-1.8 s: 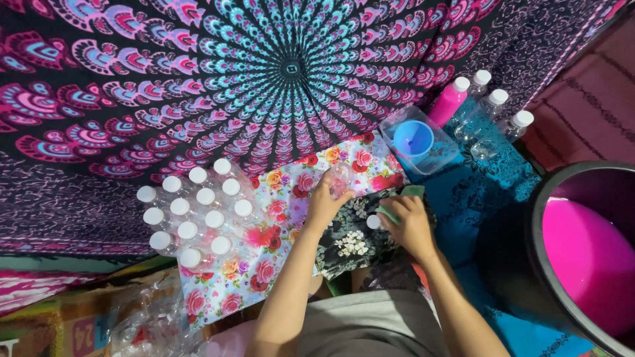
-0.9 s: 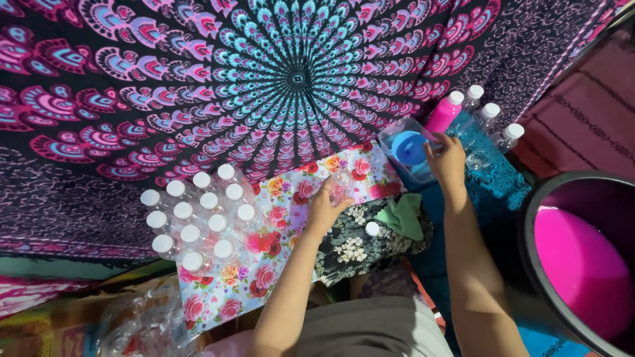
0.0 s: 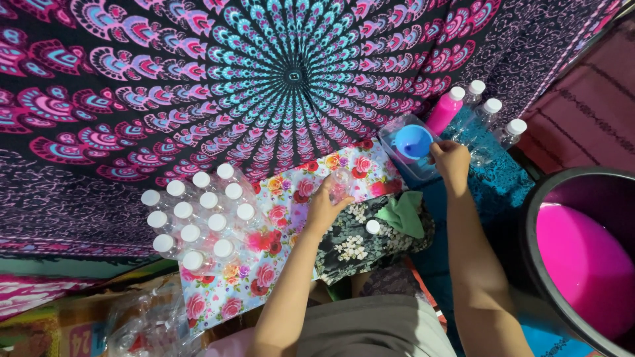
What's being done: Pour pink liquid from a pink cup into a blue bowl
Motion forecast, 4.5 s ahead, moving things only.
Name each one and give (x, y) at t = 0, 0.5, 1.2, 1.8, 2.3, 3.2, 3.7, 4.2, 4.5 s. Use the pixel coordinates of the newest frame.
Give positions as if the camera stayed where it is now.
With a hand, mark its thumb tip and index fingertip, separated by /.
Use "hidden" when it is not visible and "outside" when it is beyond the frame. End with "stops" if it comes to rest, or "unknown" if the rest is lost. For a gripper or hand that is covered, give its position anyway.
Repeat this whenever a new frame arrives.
blue plastic funnel: (413, 142) (417, 142) (416, 140) (417, 141) (420, 138) (371, 136) (353, 158) (343, 164) (340, 166)
left hand: (356, 202)/(334, 175) (356, 202)/(334, 175) (356, 202)/(334, 175) (356, 201)/(334, 175) (356, 201)/(334, 175) (355, 201)/(334, 175) (355, 200)/(334, 173) (354, 201)/(334, 184) (354, 202)/(335, 194)
right hand: (434, 145)/(433, 148) (437, 146)/(434, 150) (437, 143)/(435, 146) (436, 144)/(435, 147) (440, 143)/(438, 146) (398, 137)/(391, 134) (378, 155)/(374, 155) (365, 155)/(364, 152) (359, 158)/(360, 155)

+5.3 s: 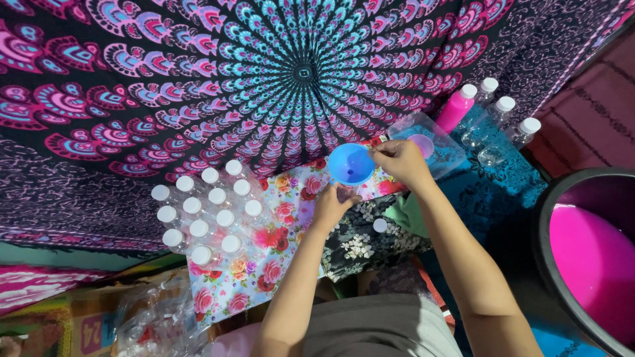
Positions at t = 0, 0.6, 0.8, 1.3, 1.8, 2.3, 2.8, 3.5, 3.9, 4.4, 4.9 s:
small translucent pink cup: (421, 146) (421, 146) (421, 146) (421, 147) (421, 148) (420, 148) (430, 138) (430, 144) (432, 143) (439, 143) (404, 203)
left hand: (363, 200)/(344, 193) (362, 199)/(341, 191) (363, 201)/(340, 191) (361, 202)/(339, 192) (360, 201)/(338, 192) (360, 200)/(338, 190) (360, 199)/(336, 188) (360, 200)/(338, 190) (360, 202)/(333, 182) (354, 213)/(325, 199) (386, 232)/(369, 198)
right hand: (374, 156)/(371, 152) (421, 115)/(419, 119) (434, 130)/(438, 128) (422, 152)/(435, 143) (408, 158)/(428, 136) (406, 158)/(425, 139) (413, 146)/(436, 125) (411, 151)/(436, 134) (414, 150)/(438, 134) (412, 161)/(439, 134) (389, 229)/(398, 190)

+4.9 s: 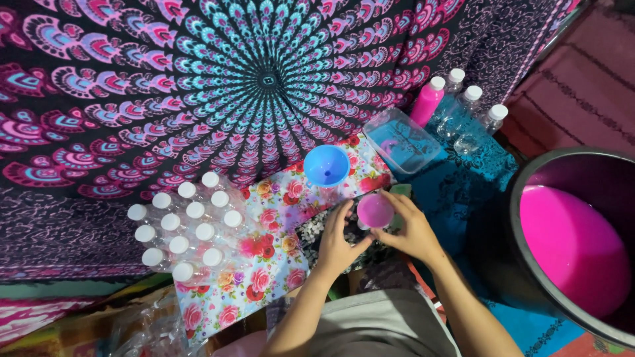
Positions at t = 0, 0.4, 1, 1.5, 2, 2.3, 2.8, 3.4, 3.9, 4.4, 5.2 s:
small translucent pink cup: (375, 211) (365, 215) (360, 208) (364, 206) (366, 208) (366, 207) (387, 149) (480, 175) (578, 211) (558, 228) (506, 210)
left hand: (371, 235)/(351, 202) (369, 235)/(355, 199) (368, 222)/(349, 192) (374, 220)/(355, 192) (375, 223)/(358, 196) (374, 224)/(354, 192) (380, 221)/(355, 189) (388, 231)/(373, 198) (388, 236)/(375, 205) (370, 246)/(359, 218) (338, 263)/(329, 238)
right hand: (374, 232)/(379, 192) (366, 237)/(371, 191) (381, 208)/(377, 208) (381, 206)/(377, 202) (378, 206)/(375, 197) (380, 203)/(379, 195) (407, 153)/(401, 134) (513, 184)/(510, 157) (618, 217)/(617, 201) (578, 225)/(579, 219) (535, 211)/(533, 218)

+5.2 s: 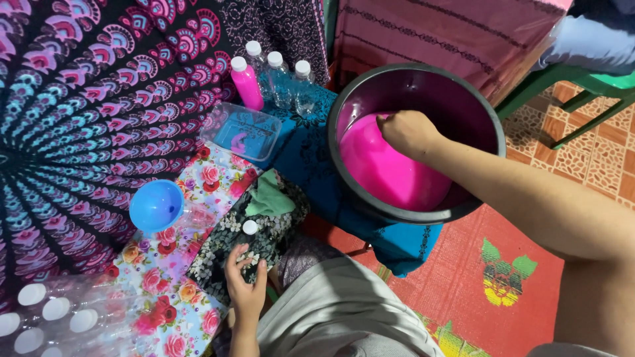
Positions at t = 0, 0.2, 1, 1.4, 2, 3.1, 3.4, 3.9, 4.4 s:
small translucent pink cup: (372, 135) (370, 139) (369, 142) (370, 136) (374, 129) (384, 133) (384, 133) (386, 133) (379, 135)
left hand: (261, 262)/(239, 246) (262, 263)/(238, 247) (262, 265)/(238, 250) (258, 268)/(235, 254) (273, 259)/(254, 243) (279, 212)/(274, 207) (277, 211)/(273, 216) (279, 208)/(270, 206) (279, 235)/(273, 223)
right hand: (391, 125)/(392, 131) (389, 134)/(388, 136) (382, 132)/(377, 134) (383, 127)/(375, 127) (387, 117)/(377, 117) (399, 120)/(388, 117) (400, 122)/(390, 118) (402, 122)/(392, 117) (395, 123)/(386, 120)

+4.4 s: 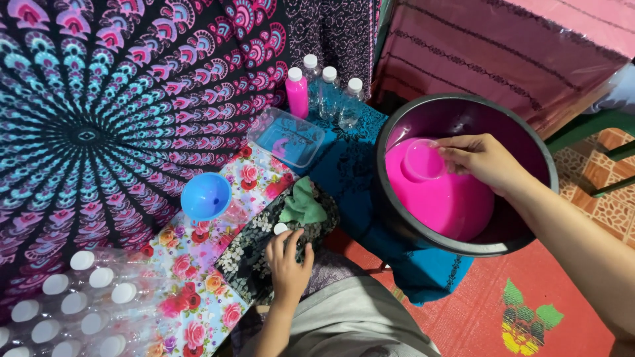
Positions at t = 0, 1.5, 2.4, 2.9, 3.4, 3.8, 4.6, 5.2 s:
small translucent pink cup: (423, 161) (447, 131) (436, 151) (433, 156) (441, 147) (431, 151) (422, 165) (427, 154)
left hand: (308, 244)/(303, 232) (300, 261)/(297, 249) stops
right hand: (442, 151)/(432, 146) (473, 125)/(461, 116) (458, 143)/(449, 138) (453, 148)/(447, 142) (462, 139)/(455, 134) (450, 144)/(443, 139) (435, 157)/(430, 141) (446, 144)/(437, 140)

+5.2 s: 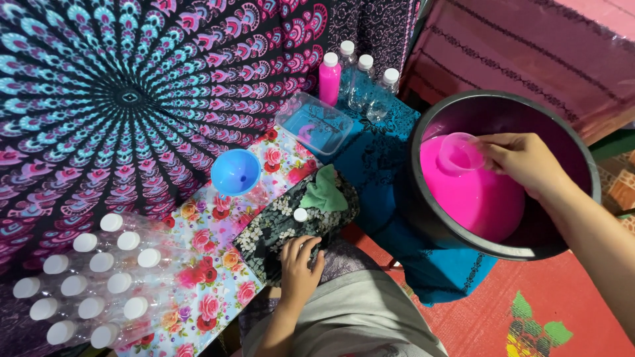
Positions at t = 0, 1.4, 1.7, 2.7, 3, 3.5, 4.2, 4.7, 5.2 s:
small translucent pink cup: (460, 155) (454, 121) (358, 115) (254, 158) (251, 163) (248, 167) stops
left hand: (321, 251)/(320, 240) (295, 238)/(291, 226) (277, 230)/(272, 219) (243, 216)/(232, 209) (239, 213)/(227, 204) stops
right hand: (483, 146)/(472, 142) (478, 109)/(470, 106) (378, 100)/(367, 96) (269, 148)/(259, 141) (267, 149)/(254, 140) (261, 152)/(252, 149) (255, 156)/(261, 157) (259, 151)/(262, 152) (254, 152)/(255, 151)

